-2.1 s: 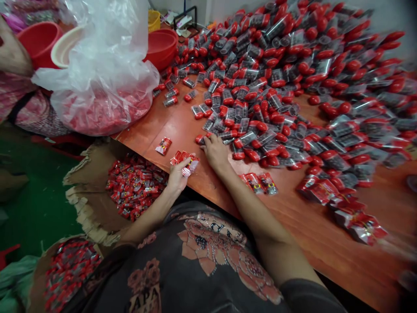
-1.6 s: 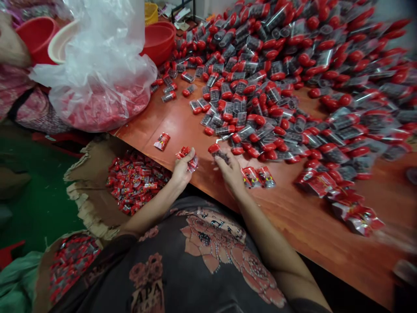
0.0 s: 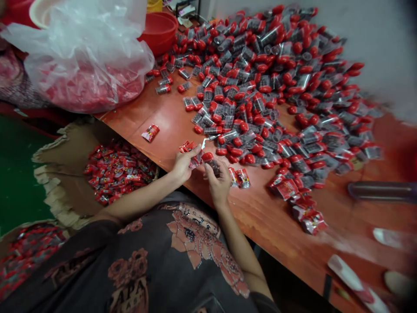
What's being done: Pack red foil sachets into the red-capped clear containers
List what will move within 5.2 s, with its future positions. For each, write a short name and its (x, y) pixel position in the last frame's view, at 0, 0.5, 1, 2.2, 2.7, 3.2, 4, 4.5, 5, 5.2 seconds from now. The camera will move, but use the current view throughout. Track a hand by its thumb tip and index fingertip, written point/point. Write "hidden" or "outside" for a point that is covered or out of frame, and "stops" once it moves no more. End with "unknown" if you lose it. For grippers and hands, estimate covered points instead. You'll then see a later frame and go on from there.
bunch of red foil sachets: (190, 153) (191, 153) (189, 149) (190, 156) (191, 157) (185, 155) (188, 158) (175, 143) (171, 147) (184, 158)
red-capped clear container: (212, 163) (212, 162) (211, 163) (208, 159) (210, 165) (210, 165) (206, 162) stops
left hand: (201, 145)/(196, 148) (202, 147)/(199, 150) (205, 150)/(200, 147) (207, 161)/(203, 155) (205, 162)/(201, 157) (201, 156)/(195, 152) (207, 170)/(200, 160) (189, 149)/(181, 140) (189, 152)/(178, 146) (200, 167)/(190, 162)

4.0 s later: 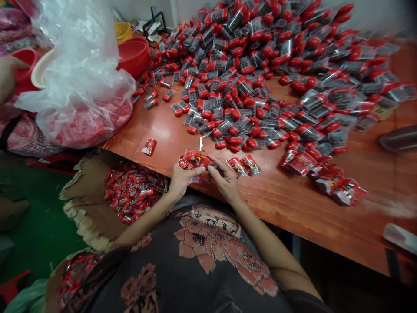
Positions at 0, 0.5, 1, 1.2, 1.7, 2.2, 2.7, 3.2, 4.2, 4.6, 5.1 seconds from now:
bunch of red foil sachets: (186, 162) (169, 152) (167, 156) (182, 163) (187, 158) (187, 157) (187, 159) (188, 155) (192, 163) (188, 157) (193, 164)
left hand: (206, 168)/(199, 161) (183, 154)/(175, 147) (184, 157)/(174, 153) (199, 167)/(190, 165) (204, 164)/(195, 160) (205, 161)/(198, 159) (203, 161)/(196, 163) (205, 159)/(197, 149) (209, 163)/(203, 165) (204, 158)/(197, 160) (210, 166)/(204, 169)

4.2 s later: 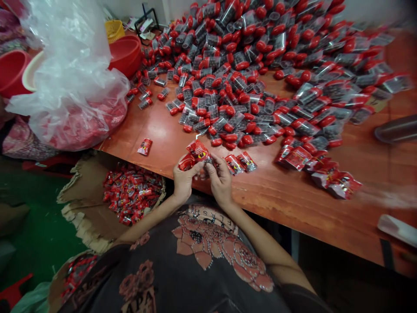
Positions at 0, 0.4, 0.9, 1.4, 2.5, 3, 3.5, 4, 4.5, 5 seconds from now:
bunch of red foil sachets: (187, 162) (183, 156) (188, 163) (192, 167) (179, 160) (175, 159) (178, 160) (178, 159) (172, 154) (174, 155)
red-capped clear container: (203, 156) (199, 156) (200, 160) (218, 163) (208, 167) stops
red-capped clear container: hidden hidden hidden hidden (215, 141) (199, 147) (197, 155) (199, 155) (197, 159) (193, 157)
left hand: (203, 162)/(198, 163) (199, 157)/(192, 159) (205, 164)/(200, 167) (196, 163)/(195, 156) (184, 150)/(180, 152) (178, 147)/(174, 150) (182, 147)/(181, 149) (185, 148)/(183, 149) (185, 149)/(181, 150) (192, 154)/(189, 154)
right hand: (208, 166)/(208, 154) (202, 171)/(205, 151) (203, 170)/(203, 159) (221, 168)/(221, 159) (214, 142)/(208, 138) (195, 151)/(190, 148) (195, 155)/(193, 143) (196, 156)/(195, 142) (193, 161)/(193, 150) (194, 163)/(194, 155)

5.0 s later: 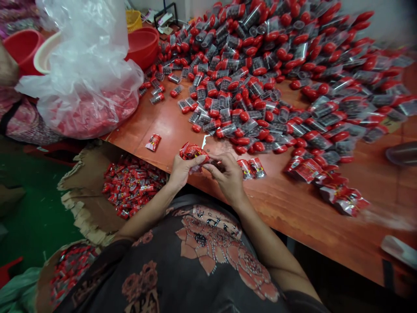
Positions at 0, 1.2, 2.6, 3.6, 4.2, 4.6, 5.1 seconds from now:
bunch of red foil sachets: (187, 153) (194, 153) (202, 169) (182, 159) (187, 160) (187, 160) (183, 155)
red-capped clear container: (205, 157) (206, 155) (235, 165) (230, 173) hidden hidden hidden
red-capped clear container: hidden hidden hidden (219, 136) (208, 156) (212, 157) (205, 159)
left hand: (206, 155)/(202, 155) (212, 161)/(205, 156) (211, 162)/(210, 162) (186, 146)/(184, 149) (193, 150)/(193, 149) stops
right hand: (206, 164)/(206, 156) (208, 167)/(211, 151) (242, 169)/(244, 164) (217, 137)/(213, 133) (208, 158)/(208, 149) (211, 162)/(211, 150) (207, 165)/(206, 154)

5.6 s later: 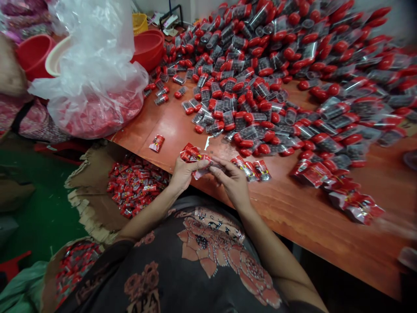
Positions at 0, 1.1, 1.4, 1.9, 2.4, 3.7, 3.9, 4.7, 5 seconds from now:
bunch of red foil sachets: (189, 156) (188, 152) (189, 153) (191, 157) (193, 154) (197, 149) (198, 152) (206, 169) (205, 174)
red-capped clear container: (207, 161) (208, 163) (210, 159) (209, 157) (208, 155) (212, 152) (213, 152) (221, 165) (244, 165)
left hand: (208, 161)/(200, 151) (207, 152)/(199, 151) (208, 157)/(201, 154) (210, 162)/(203, 156) (215, 159)/(207, 155) (221, 161)/(209, 151) (219, 160)/(210, 153) (222, 171)/(217, 166) (213, 172)/(212, 166)
right hand: (211, 168)/(210, 157) (212, 171)/(210, 157) (216, 170)/(215, 155) (213, 170)/(213, 154) (211, 171)/(213, 152) (209, 173)/(217, 154) (214, 171)/(220, 149) (220, 175)/(223, 167) (249, 172)/(255, 166)

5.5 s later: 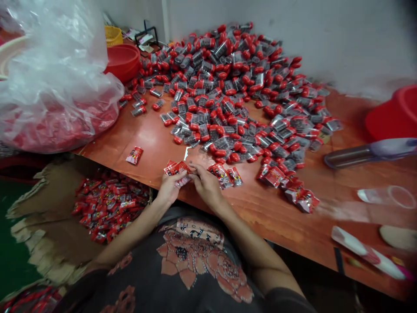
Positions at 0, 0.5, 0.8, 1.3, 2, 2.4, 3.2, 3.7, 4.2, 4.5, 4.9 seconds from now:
bunch of red foil sachets: (176, 171) (169, 167) (164, 167) (167, 168) (167, 166) (165, 164) (173, 167) (174, 168) (180, 177) (184, 180) (166, 192)
red-capped clear container: (199, 181) (199, 181) (199, 181) hidden hidden hidden hidden hidden hidden (201, 179) (178, 188)
red-capped clear container: (218, 171) (218, 171) (218, 171) (218, 171) (218, 171) (218, 171) (218, 171) (218, 171) (218, 171) (218, 174) (194, 180)
red-capped clear container: hidden (215, 146) (199, 156) (192, 172) (193, 170) (188, 173) (189, 171) (190, 171) (200, 178) (209, 178) (187, 183)
container in red printed wrapper: (225, 179) (225, 179) (225, 179) (225, 179) (225, 179) (225, 179) (225, 179) (225, 179) (225, 179) (225, 176) (202, 180)
container in red printed wrapper: (235, 177) (235, 177) (235, 177) (235, 177) (235, 177) (235, 177) (235, 177) (235, 177) (235, 177) (233, 173) (206, 178)
left hand: (188, 172)/(184, 168) (178, 163)/(172, 161) (174, 159)/(171, 165) (176, 158)/(173, 163) (179, 161)/(174, 164) (180, 161)/(174, 162) (195, 177)/(188, 170) (193, 174)/(188, 169) (196, 181)/(190, 177) (196, 184)/(189, 177) (175, 194)/(172, 181)
right hand: (192, 176)/(186, 166) (215, 145)/(210, 144) (199, 162)/(196, 152) (191, 178)/(190, 165) (190, 176)/(193, 164) (190, 180)/(190, 169) (192, 181)/(195, 168) (193, 183)/(194, 169) (202, 186)/(203, 182) (209, 189)/(218, 168) (188, 197)/(182, 184)

